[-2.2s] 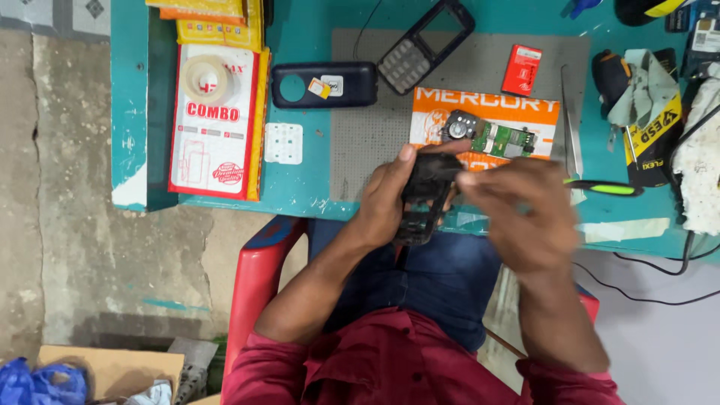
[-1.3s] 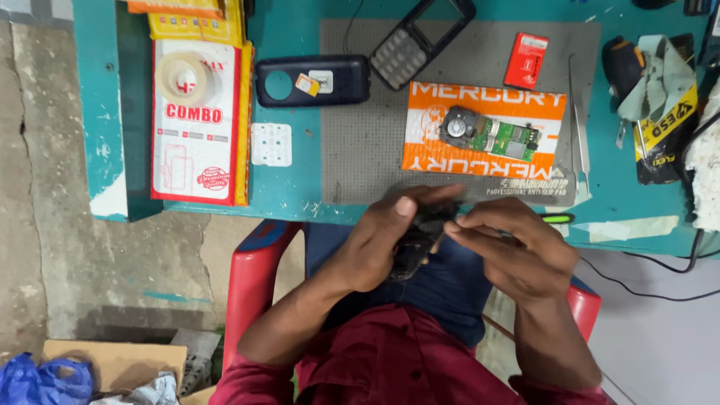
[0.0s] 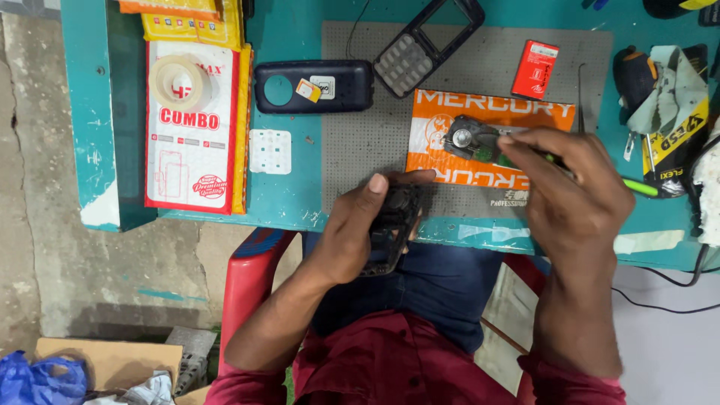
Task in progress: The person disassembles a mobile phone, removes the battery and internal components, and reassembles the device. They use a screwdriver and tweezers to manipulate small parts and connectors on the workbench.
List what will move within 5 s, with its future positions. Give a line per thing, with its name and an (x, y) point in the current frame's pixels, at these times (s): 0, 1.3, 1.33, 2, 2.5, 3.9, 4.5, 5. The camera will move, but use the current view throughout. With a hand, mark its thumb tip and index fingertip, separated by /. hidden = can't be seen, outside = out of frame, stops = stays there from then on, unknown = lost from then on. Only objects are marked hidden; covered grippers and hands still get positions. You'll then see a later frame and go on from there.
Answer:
black phone inner frame: (390, 230) (388, 214) (388, 213) (388, 211) (384, 212) (438, 176) (485, 188) (489, 189)
green and black brush: (568, 162) (637, 148) stops
phone circuit board with screen: (491, 142) (491, 142) (491, 142) (494, 136) (505, 136) (520, 172) (522, 187) (513, 184)
left hand: (376, 177)/(428, 181) (371, 157)/(421, 156) (370, 157)/(421, 156) (365, 154)/(420, 156) (356, 150)/(418, 151) (385, 132)/(464, 135) (415, 147)/(497, 116) (447, 154)/(498, 116)
right hand: (530, 166)/(507, 145) (497, 151)/(513, 126) (482, 161)/(501, 128) (474, 133)/(478, 120) (485, 158)/(514, 101) (512, 186)/(517, 157) (510, 187)/(521, 172) (502, 189)/(503, 177)

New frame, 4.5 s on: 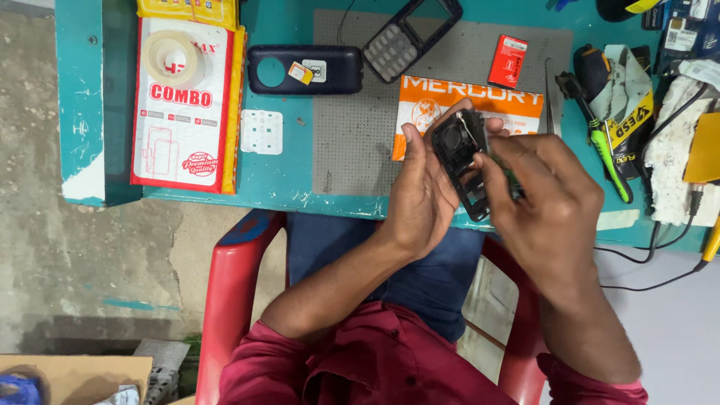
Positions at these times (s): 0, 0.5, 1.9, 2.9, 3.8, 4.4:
black phone inner frame: (464, 165) (467, 167) (448, 160) (437, 178) (422, 244) (413, 344)
phone circuit board with screen: (495, 163) (483, 164) (464, 170) (467, 203) (423, 262) (412, 360)
left hand: (400, 128)/(471, 103) (430, 134)/(471, 103) (444, 150)/(449, 109) (427, 167)/(437, 136) (413, 221)/(431, 192) (408, 332)/(421, 297)
right hand: (486, 158)/(496, 141) (479, 163)/(480, 148) (456, 171)/(452, 150) (441, 211)/(469, 196) (460, 240)/(464, 224) (430, 329)/(429, 311)

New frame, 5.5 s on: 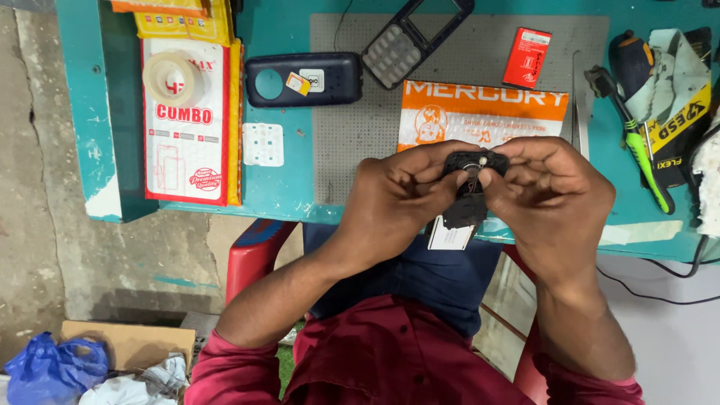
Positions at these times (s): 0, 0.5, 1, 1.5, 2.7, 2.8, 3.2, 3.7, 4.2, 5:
black phone inner frame: (464, 194) (455, 193) (452, 193) (449, 191) (445, 188) (445, 186) (443, 186) (439, 186) (440, 187) (437, 192)
phone circuit board with screen: (459, 214) (453, 212) (449, 211) (447, 209) (444, 204) (444, 202) (442, 202) (440, 203) (438, 205) (433, 202)
left hand: (459, 181)/(475, 148) (453, 174)/(467, 144) (451, 173)/(464, 145) (449, 171)/(459, 141) (446, 163)/(457, 141) (445, 162)/(457, 140) (441, 161)/(455, 141) (438, 160)/(451, 141) (438, 160)/(453, 139) (435, 163)/(452, 147)
right hand: (484, 177)/(501, 155) (480, 173)/(488, 151) (474, 170)/(484, 150) (467, 172)/(479, 150) (464, 159)/(472, 144) (463, 158)/(472, 142) (466, 159)/(471, 141) (465, 167)/(471, 139) (444, 225)/(454, 188) (441, 189)/(458, 146)

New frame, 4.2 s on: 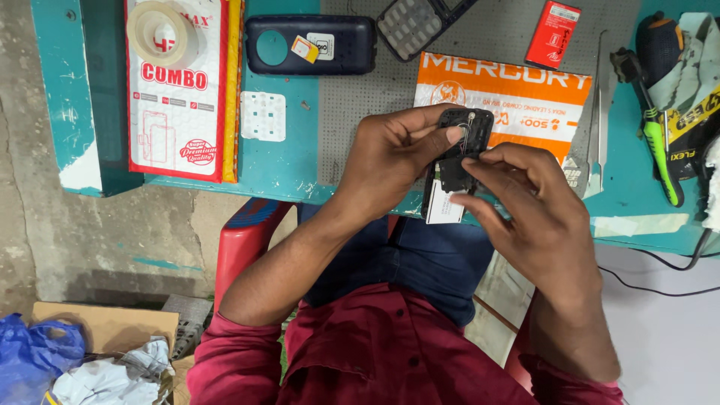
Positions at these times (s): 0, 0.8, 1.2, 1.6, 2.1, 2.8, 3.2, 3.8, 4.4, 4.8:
phone circuit board with screen: (452, 181) (449, 177) (450, 179) (457, 173) (456, 175) (461, 175) (466, 171) (463, 177) stops
left hand: (455, 132)/(471, 110) (452, 135)/(469, 119) (451, 137)/(470, 122) (451, 137)/(470, 121) (453, 150)/(469, 122) (459, 157)/(470, 114) (460, 160)/(477, 112) (457, 153)/(473, 122) (458, 160)/(468, 117) (454, 159)/(464, 121)
right hand: (456, 202)/(471, 163) (461, 163)/(485, 116) (455, 173)/(473, 126) (468, 160)/(503, 101) (478, 151)/(502, 121) (485, 157)/(505, 126) (491, 145)/(508, 121) (491, 154)/(510, 134) (493, 150)/(509, 133) (489, 154)/(506, 138)

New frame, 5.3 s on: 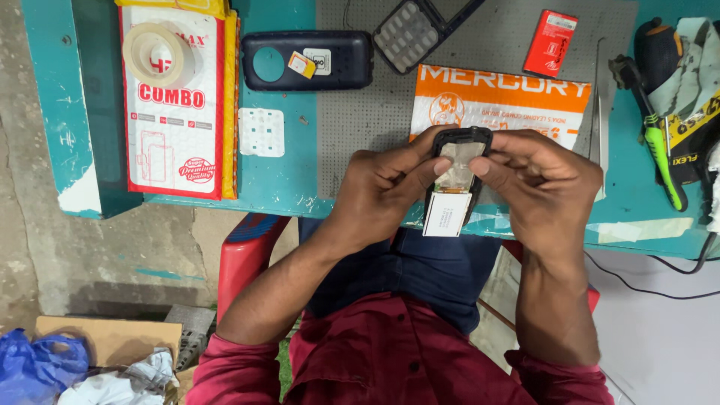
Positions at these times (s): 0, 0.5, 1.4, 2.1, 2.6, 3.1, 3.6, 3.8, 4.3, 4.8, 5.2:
black phone inner frame: (456, 178) (453, 164) (451, 174) (446, 146) (442, 148) (444, 149) (453, 147) (465, 142) (474, 143) (479, 144) (467, 138)
phone circuit board with screen: (453, 188) (452, 172) (448, 183) (452, 151) (451, 151) (451, 153) (458, 150) (469, 149) (476, 152) (483, 152) (471, 144)
left hand: (444, 168)/(449, 127) (439, 147)/(449, 110) (439, 156)/(452, 113) (425, 131)/(436, 98) (423, 132)/(431, 95) (423, 132)/(433, 95) (439, 166)/(453, 119) (445, 204)/(451, 120) (453, 207)/(458, 129) (457, 209)/(463, 129) (458, 193)/(460, 121)
right hand: (478, 165)/(490, 136) (463, 215)/(493, 121) (468, 182)/(483, 162) (431, 219)/(463, 195) (447, 215)/(462, 193) (449, 216)/(460, 190) (464, 197)/(467, 196) (471, 196)/(472, 198) (471, 198)/(473, 201) (474, 199)/(475, 203) (474, 201)/(501, 162)

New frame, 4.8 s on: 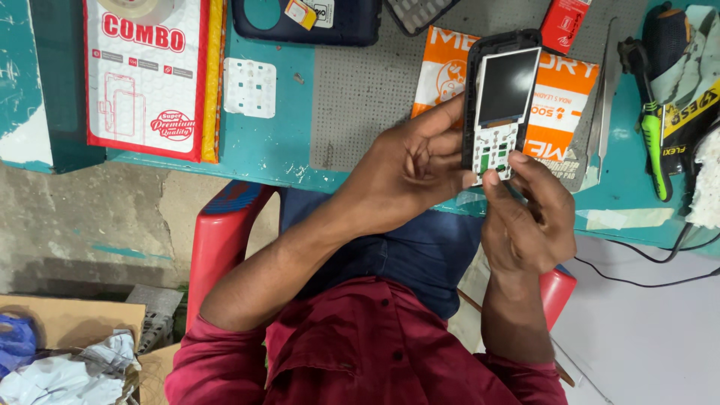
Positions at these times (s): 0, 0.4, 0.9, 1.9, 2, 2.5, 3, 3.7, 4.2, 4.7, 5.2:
black phone inner frame: (497, 108) (486, 100) (490, 98) (495, 129) (492, 106) (491, 94) (498, 95) (504, 101) (532, 130) (551, 149) (562, 150)
phone circuit board with screen: (501, 117) (490, 107) (491, 107) (496, 136) (495, 114) (496, 100) (512, 99) (518, 105) (542, 128) (564, 146) (581, 149)
left hand: (469, 178)/(484, 89) (472, 160)/(478, 81) (472, 156)/(478, 77) (468, 169)/(486, 107) (472, 156)/(481, 92) (480, 149)/(479, 76) (491, 156)/(483, 80) (504, 166)/(501, 90) (538, 196)/(570, 100) (558, 227)/(599, 105) (579, 224)/(622, 102)
right hand: (483, 170)/(486, 173) (487, 170)/(521, 128) (477, 164)/(480, 138) (507, 175)/(501, 149) (504, 174)/(511, 142) (486, 170)/(520, 134) (506, 173)/(538, 144) (527, 166)/(548, 151) (611, 182)/(625, 191) (628, 222)/(640, 245) (655, 223)/(656, 252)

